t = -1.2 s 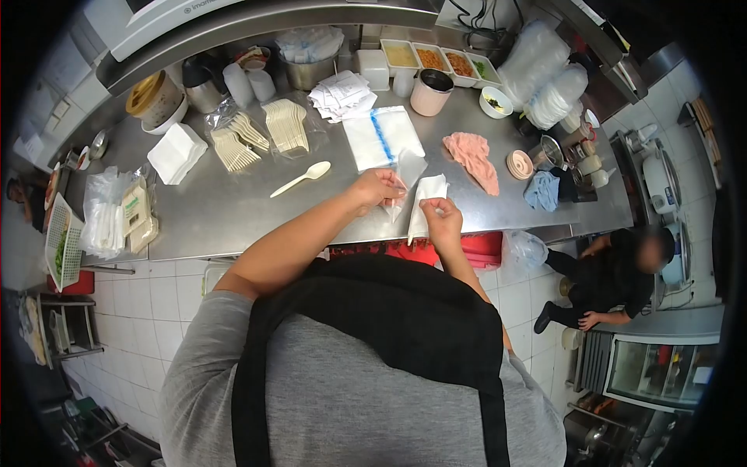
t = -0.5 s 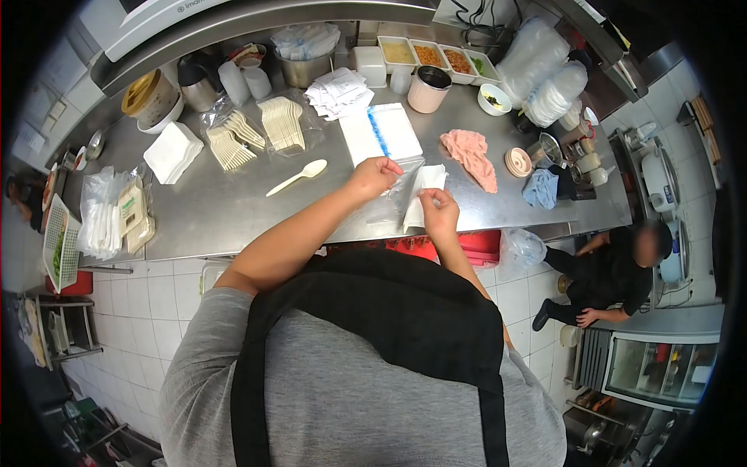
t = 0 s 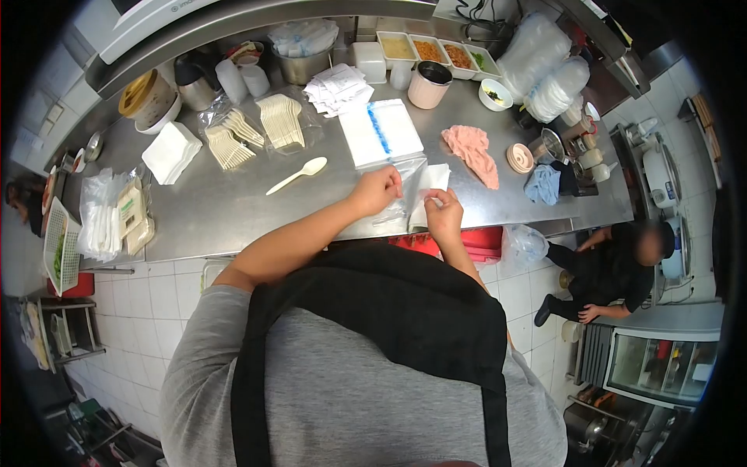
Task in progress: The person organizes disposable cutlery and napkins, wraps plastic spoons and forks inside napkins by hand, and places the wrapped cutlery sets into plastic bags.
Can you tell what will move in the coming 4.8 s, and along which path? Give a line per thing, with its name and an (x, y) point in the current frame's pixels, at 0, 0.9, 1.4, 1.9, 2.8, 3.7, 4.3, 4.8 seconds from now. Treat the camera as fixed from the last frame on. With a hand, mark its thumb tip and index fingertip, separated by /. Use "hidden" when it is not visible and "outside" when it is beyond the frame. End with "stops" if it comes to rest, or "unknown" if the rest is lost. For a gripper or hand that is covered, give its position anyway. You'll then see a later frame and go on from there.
white napkin-wrapped cutlery set: (430, 191) (423, 186) (424, 182) (436, 186) (499, 185) (412, 182) (417, 157) (442, 168)
clear plastic bag: (399, 194) (402, 172) (404, 174) (405, 168) (400, 91) (326, 168) (381, 159) (462, 176)
left hand: (401, 200)/(398, 192) (403, 179)/(402, 168) (412, 178)/(401, 174) (400, 160)/(401, 153) (438, 146)/(447, 142) (364, 152)/(370, 145) (427, 202)/(450, 186) (433, 235)/(465, 220)
right hand: (425, 197)/(425, 194) (414, 190)/(415, 188) (405, 189)/(413, 184) (429, 186)/(431, 189) (482, 207)/(489, 194) (418, 206)/(411, 191) (412, 191)/(411, 172) (442, 178)/(442, 161)

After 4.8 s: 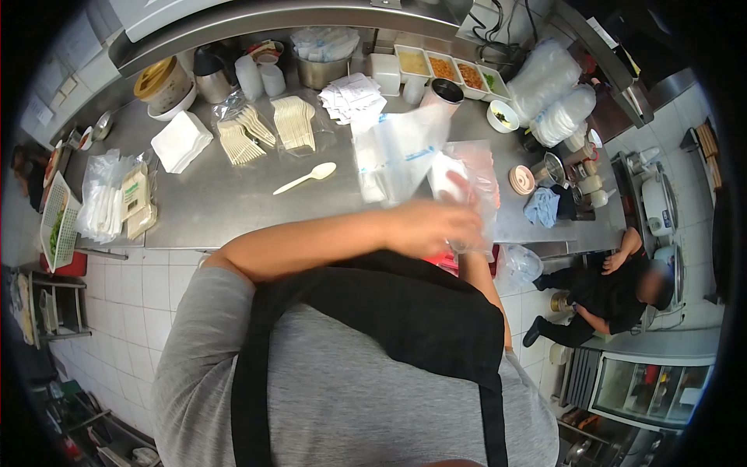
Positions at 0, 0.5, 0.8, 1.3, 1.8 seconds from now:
white napkin-wrapped cutlery set: (448, 183) (489, 189) (513, 185) (502, 200) (397, 210)
clear plastic bag: (467, 193) (497, 208) (521, 209) (509, 215) (419, 208)
clear plastic bag with blue stripe: (399, 154) (412, 166) (440, 172) (360, 126) (319, 143)
left hand: (436, 246)/(468, 234) (367, 156)/(371, 135) (408, 178)/(422, 162) (332, 114)/(337, 98) (409, 159)/(410, 157)
right hand: (447, 193)/(449, 177) (480, 221)/(480, 210) (502, 214)/(507, 192) (493, 228)/(494, 213) (411, 227)/(400, 211)

